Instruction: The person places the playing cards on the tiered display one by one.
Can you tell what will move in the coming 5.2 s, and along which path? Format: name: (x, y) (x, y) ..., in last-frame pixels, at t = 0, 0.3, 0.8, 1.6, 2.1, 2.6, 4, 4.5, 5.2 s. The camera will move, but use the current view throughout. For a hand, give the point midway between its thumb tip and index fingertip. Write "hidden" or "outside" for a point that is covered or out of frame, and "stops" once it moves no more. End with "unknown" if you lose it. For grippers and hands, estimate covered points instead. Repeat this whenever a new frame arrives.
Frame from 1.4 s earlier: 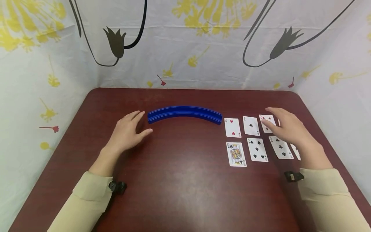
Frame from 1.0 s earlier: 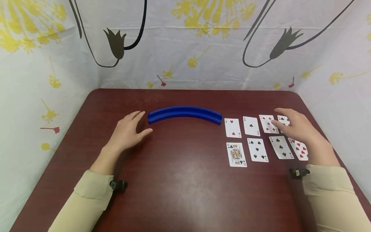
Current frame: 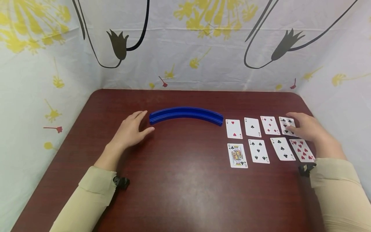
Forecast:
six of clubs playing card: (288, 126) (288, 126) (288, 126) (288, 126) (288, 126) (289, 127) (294, 119) (290, 112) (283, 108)
left hand: (153, 119) (154, 118) (156, 115) (159, 114) (158, 114) (159, 114) (158, 117) stops
right hand: (291, 121) (291, 122) (290, 123) (291, 124) (292, 123) (292, 124) (304, 112) (300, 107) (294, 104)

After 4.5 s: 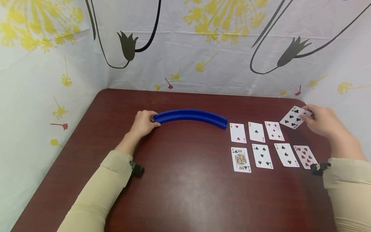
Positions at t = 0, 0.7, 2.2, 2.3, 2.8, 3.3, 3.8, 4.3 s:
six of clubs playing card: (295, 117) (288, 113) (260, 105) (258, 105) (251, 104) (245, 104) (236, 103) (229, 100)
right hand: (305, 113) (299, 110) (268, 100) (267, 100) (259, 99) (252, 98) (243, 98) (236, 95)

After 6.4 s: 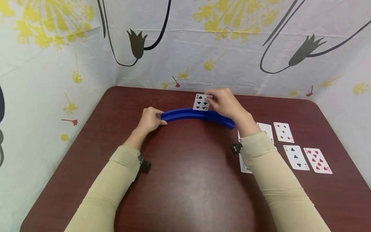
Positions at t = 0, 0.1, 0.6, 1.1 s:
six of clubs playing card: (202, 102) (200, 103) (192, 105) (185, 106)
right hand: (208, 98) (206, 98) (198, 100) (190, 101)

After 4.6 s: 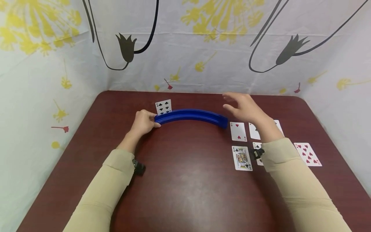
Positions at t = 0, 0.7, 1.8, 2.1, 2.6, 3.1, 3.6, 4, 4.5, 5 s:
nine of hearts playing card: (308, 154) (308, 154) (308, 154) (308, 154) (308, 154) (308, 154) (308, 154) (309, 154) (310, 156) (313, 140)
right hand: (226, 100) (248, 109) (281, 120) (288, 124) (295, 131) (301, 142) (302, 149) (305, 150) (309, 152) (320, 133)

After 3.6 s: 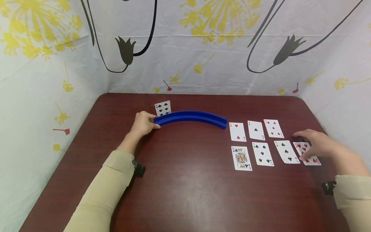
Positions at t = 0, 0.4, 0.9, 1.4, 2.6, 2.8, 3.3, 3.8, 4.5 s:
nine of hearts playing card: (307, 154) (306, 152) (307, 154) (310, 138) (285, 115) (281, 113) (272, 109) (260, 107) (245, 108)
right hand: (301, 148) (304, 149) (308, 151) (318, 132) (296, 110) (292, 108) (283, 103) (270, 100) (254, 103)

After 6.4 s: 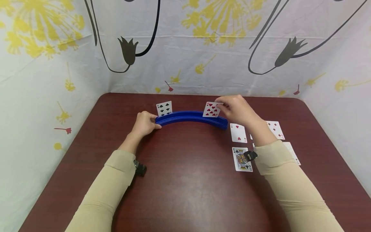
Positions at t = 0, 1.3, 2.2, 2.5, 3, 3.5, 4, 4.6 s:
nine of hearts playing card: (212, 110) (188, 111) (172, 114) (169, 115) stops
right hand: (219, 104) (193, 106) (177, 109) (175, 110) (172, 111) (173, 113) (180, 110) (191, 109)

